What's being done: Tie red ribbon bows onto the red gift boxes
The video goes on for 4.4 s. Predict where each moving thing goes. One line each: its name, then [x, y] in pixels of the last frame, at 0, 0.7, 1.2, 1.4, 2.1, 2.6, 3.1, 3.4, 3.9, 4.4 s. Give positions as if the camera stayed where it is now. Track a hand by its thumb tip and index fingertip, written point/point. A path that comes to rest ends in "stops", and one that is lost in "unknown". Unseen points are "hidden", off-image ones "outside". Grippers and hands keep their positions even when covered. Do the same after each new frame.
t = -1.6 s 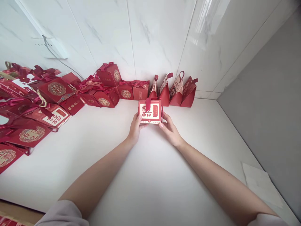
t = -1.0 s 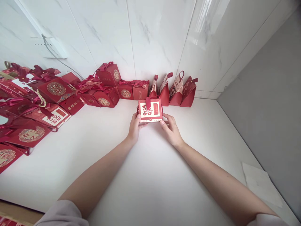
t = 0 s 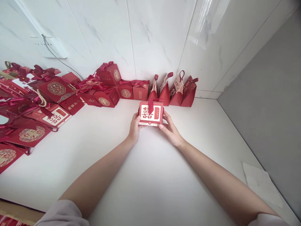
red gift box with white double-happiness label: [151, 113] [152, 112] [155, 111] [148, 107] [145, 111] [130, 112] [133, 112] [150, 112] [154, 111] [155, 111]
left hand: [140, 116]/[143, 114] [141, 115]/[145, 112] [152, 122]/[149, 112] [143, 115]/[144, 110] [134, 114]/[142, 112] [129, 113]/[138, 109] [131, 113]/[141, 110] [136, 113]/[150, 113] [138, 112]/[156, 118] [138, 112]/[156, 118]
right hand: [160, 125]/[163, 110] [159, 125]/[165, 109] [155, 131]/[167, 109] [156, 130]/[159, 114] [157, 132]/[157, 119] [161, 125]/[164, 114] [157, 131]/[158, 117] [157, 130]/[157, 115] [163, 123]/[167, 108] [157, 127]/[167, 108]

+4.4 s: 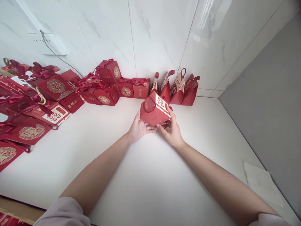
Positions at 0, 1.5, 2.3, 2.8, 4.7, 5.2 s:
red gift box with white double-happiness label: [155, 110] [157, 123] [152, 136] [157, 137] [154, 121] [152, 115]
left hand: [138, 111]/[156, 117] [136, 123]/[137, 125] [141, 135]/[142, 129] [136, 127]/[138, 127] [146, 130]/[146, 119] [141, 117]/[147, 119]
right hand: [158, 125]/[168, 107] [168, 119]/[166, 115] [183, 112]/[176, 111] [184, 123]/[178, 114] [160, 132]/[156, 115] [162, 126]/[159, 113]

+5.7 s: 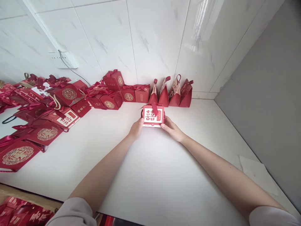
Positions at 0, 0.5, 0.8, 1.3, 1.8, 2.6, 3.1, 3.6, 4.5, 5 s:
red gift box with white double-happiness label: [153, 116] [154, 116] [154, 116] [154, 117] [154, 116] [156, 120] [154, 120] [156, 119] [161, 113] [160, 113]
left hand: [142, 117]/[147, 117] [143, 118]/[148, 118] [143, 118]/[148, 118] [143, 118]/[147, 119] [143, 118]/[147, 119] [153, 131]/[148, 117] [148, 121]/[148, 117] [150, 122]/[149, 120] [157, 129]/[157, 134] [155, 130]/[153, 121]
right hand: [161, 125]/[159, 115] [162, 125]/[159, 115] [161, 125]/[159, 115] [162, 125]/[160, 115] [162, 125]/[160, 115] [166, 119]/[163, 112] [164, 119]/[158, 118] [163, 124]/[162, 112] [165, 122]/[167, 114] [163, 123]/[169, 111]

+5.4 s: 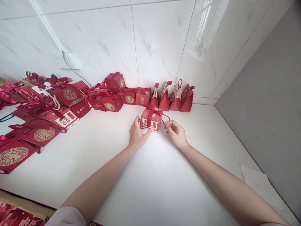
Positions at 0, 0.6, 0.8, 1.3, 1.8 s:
red gift box with white double-happiness label: [151, 119] [145, 118] [144, 121] [143, 126] [139, 129]
left hand: [153, 128]/[140, 116] [150, 128]/[131, 114] [145, 128]/[133, 114] [130, 115]/[128, 105] [139, 139]/[146, 114]
right hand: [166, 125]/[165, 124] [158, 137]/[157, 122] [164, 129]/[163, 122] [173, 121]/[173, 120] [171, 124]/[170, 120]

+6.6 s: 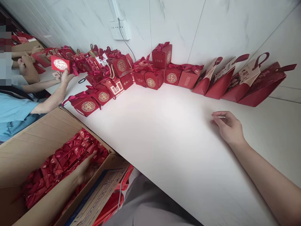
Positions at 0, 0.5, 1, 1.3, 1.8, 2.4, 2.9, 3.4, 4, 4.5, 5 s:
red gift box with round gold emblem: [153, 78] [153, 78] [153, 78] [154, 74] [158, 78] [190, 117] [190, 119] [192, 120] [205, 130] [208, 118] [206, 123]
right hand: [214, 117]/[214, 114] [213, 116]/[213, 114] [213, 115]/[211, 113] [212, 113]/[210, 112] [213, 111]/[210, 110] [224, 106]/[217, 108] [215, 112]/[210, 109] [211, 127]/[210, 122] [237, 129]/[229, 124] [229, 121]/[224, 127] [230, 115]/[224, 124]

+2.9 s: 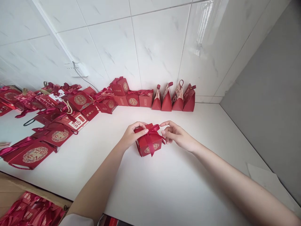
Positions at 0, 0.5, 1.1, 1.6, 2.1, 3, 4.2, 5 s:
red gift box with round gold emblem: [149, 140] [150, 141] [158, 149] [160, 137] [161, 140] [159, 144] [162, 145] [164, 147]
left hand: [148, 130]/[146, 131] [150, 134]/[149, 135] [155, 159]/[139, 172] [159, 139]/[158, 149] [150, 138]/[144, 147] [149, 140]/[144, 150] [149, 149]/[148, 155] [155, 146]/[152, 157]
right hand: [161, 131]/[161, 128] [161, 144]/[160, 140] [173, 143]/[170, 139] [170, 136]/[171, 141] [171, 131]/[172, 138] [169, 135]/[173, 142] [170, 131]/[169, 140] [168, 135]/[174, 145]

